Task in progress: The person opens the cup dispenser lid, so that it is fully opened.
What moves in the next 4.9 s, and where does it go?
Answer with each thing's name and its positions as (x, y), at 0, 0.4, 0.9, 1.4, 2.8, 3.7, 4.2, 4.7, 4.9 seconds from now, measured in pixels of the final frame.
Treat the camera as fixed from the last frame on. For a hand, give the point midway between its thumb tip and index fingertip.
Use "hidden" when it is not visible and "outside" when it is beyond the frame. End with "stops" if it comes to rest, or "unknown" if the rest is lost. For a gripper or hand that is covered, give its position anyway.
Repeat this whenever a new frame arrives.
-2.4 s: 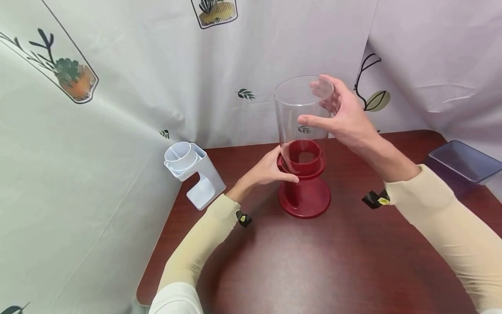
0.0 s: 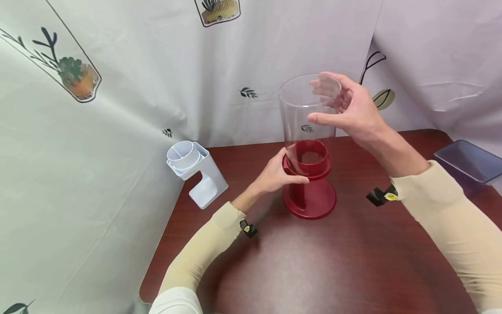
clear plastic cylinder cover: (309, 124) (310, 122) (311, 122) (317, 117) (346, 115) (374, 111) (382, 116) (381, 127) (377, 133)
right hand: (312, 94) (315, 90) (316, 91) (327, 81) (364, 75) (399, 69) (405, 78) (397, 97) (391, 104)

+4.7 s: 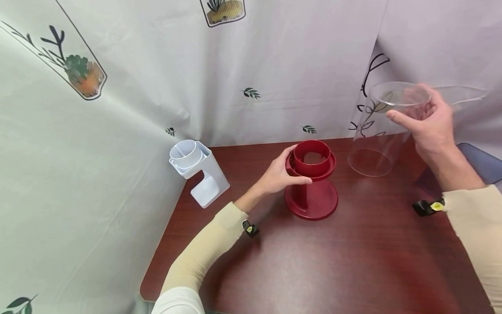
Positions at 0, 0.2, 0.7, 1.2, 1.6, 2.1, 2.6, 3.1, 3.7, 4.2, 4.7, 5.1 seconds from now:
clear plastic cylinder cover: (384, 129) (380, 135) (371, 143) (368, 146) (366, 148) (364, 149) (364, 149) (363, 149) (365, 148) (364, 148) (361, 147) (353, 145)
red cup dispenser base: (311, 179) (311, 179) (311, 179) (311, 179) (310, 179) (311, 180) (309, 177) (293, 160) (278, 151) (270, 151) stops
left hand: (305, 162) (305, 162) (305, 162) (305, 163) (305, 162) (304, 162) (301, 157) (283, 140) (267, 131) (259, 132) stops
right hand: (401, 99) (395, 106) (382, 115) (376, 120) (374, 122) (373, 125) unknown

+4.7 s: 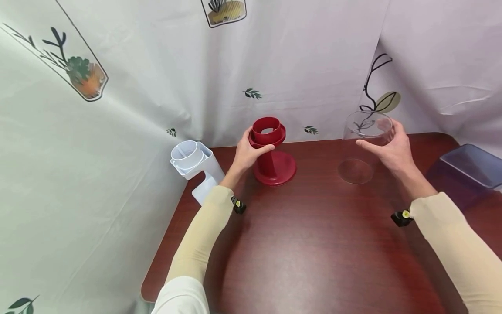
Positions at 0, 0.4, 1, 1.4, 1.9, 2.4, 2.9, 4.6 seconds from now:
clear plastic cylinder cover: (363, 148) (355, 146) (350, 143) stops
left hand: (261, 134) (260, 134) (260, 134) (258, 134) (247, 137) (206, 146) (161, 155) (181, 162)
right hand: (373, 127) (364, 124) (357, 122) (363, 124) (391, 140) (447, 151) unknown

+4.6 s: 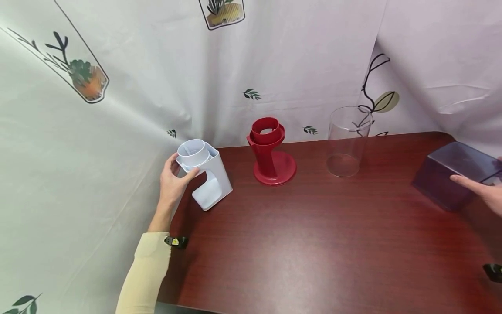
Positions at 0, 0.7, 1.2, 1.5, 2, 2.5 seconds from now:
white cup dispenser base: (206, 172) (221, 170) (226, 168) stops
translucent purple box cover: hidden (417, 172) (405, 169) stops
left hand: (181, 162) (197, 160) (203, 159) (204, 158) (200, 150) (217, 150)

